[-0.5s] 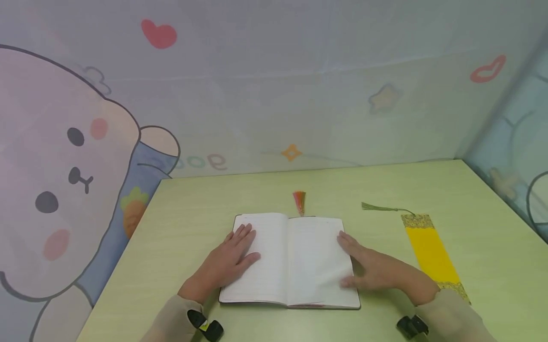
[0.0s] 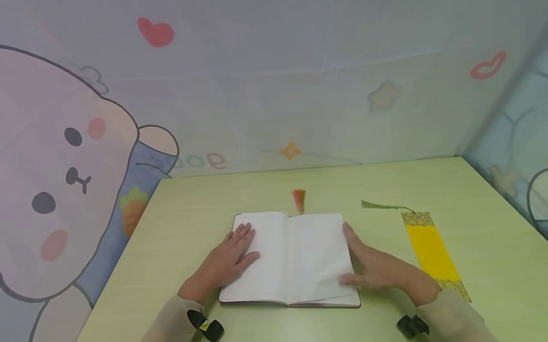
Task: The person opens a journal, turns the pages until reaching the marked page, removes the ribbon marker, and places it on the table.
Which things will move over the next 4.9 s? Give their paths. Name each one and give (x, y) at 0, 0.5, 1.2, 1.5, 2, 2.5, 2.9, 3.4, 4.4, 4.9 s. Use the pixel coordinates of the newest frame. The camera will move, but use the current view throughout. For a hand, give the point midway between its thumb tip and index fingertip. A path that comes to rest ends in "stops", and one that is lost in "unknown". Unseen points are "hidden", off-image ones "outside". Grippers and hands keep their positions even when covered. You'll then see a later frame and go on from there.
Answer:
right hand: (336, 245) (329, 246) (310, 242) (298, 246) (278, 253) (270, 259) (266, 261) (277, 254) (314, 241) (325, 241)

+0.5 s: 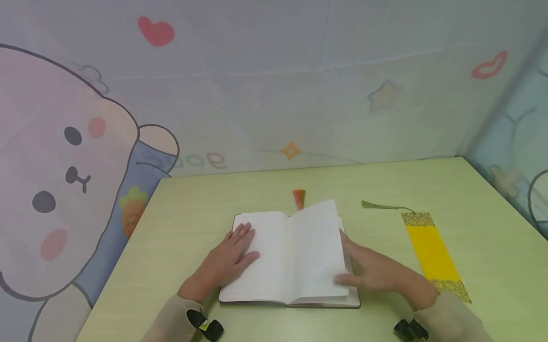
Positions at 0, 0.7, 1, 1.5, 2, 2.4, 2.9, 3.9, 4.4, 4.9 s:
right hand: (329, 246) (309, 242) (298, 246) (278, 253) (269, 259) (266, 261) (277, 254) (314, 241) (325, 241) (331, 240)

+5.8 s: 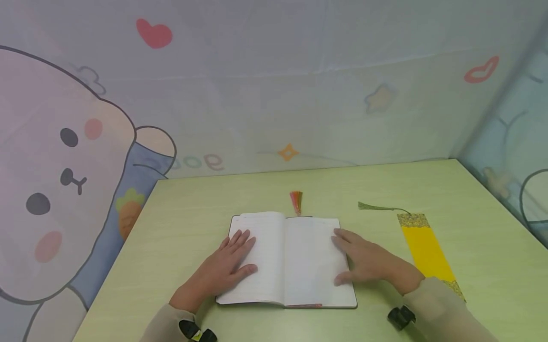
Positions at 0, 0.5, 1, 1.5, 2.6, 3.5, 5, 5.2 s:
right hand: (328, 253) (326, 246) (323, 237) (316, 232) (289, 240) (273, 236) (279, 229) (290, 227)

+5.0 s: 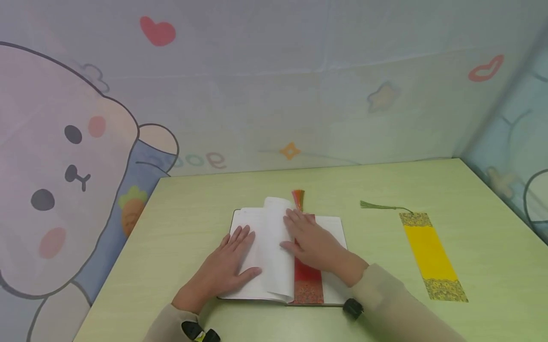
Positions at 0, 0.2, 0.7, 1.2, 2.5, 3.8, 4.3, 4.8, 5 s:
red bookmark with pink tassel: (306, 269) (306, 269) (306, 269) (306, 269) (309, 254) (324, 253) (336, 253) (352, 252) (358, 252)
right hand: (281, 227) (291, 225) (318, 226) (328, 229) (309, 237) (324, 234) (336, 234) (351, 233) (357, 234)

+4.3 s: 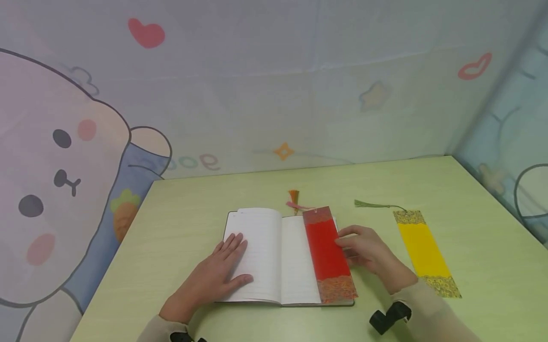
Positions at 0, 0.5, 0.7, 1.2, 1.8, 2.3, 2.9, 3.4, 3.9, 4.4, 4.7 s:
red bookmark with pink tassel: (329, 253) (345, 251) (351, 251) (372, 250) (398, 250) (416, 248) (425, 251) stops
right hand: (331, 233) (346, 232) (352, 233) (371, 234) (397, 232) (413, 231) (423, 232) (428, 233) (392, 231) (355, 235) (338, 252)

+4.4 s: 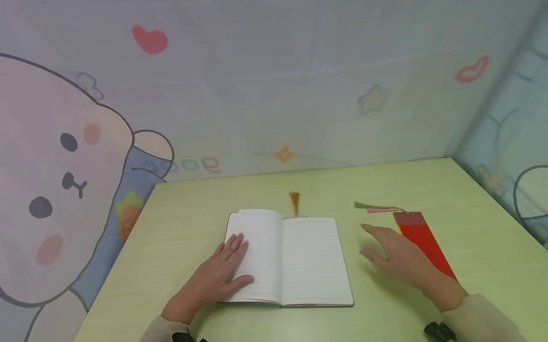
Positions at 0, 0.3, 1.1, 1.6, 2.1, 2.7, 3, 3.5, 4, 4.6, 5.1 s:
right hand: (355, 236) (338, 252) (330, 261) (329, 248) (320, 244) (292, 251) (282, 251) (267, 256) (262, 253) (287, 243) (311, 247)

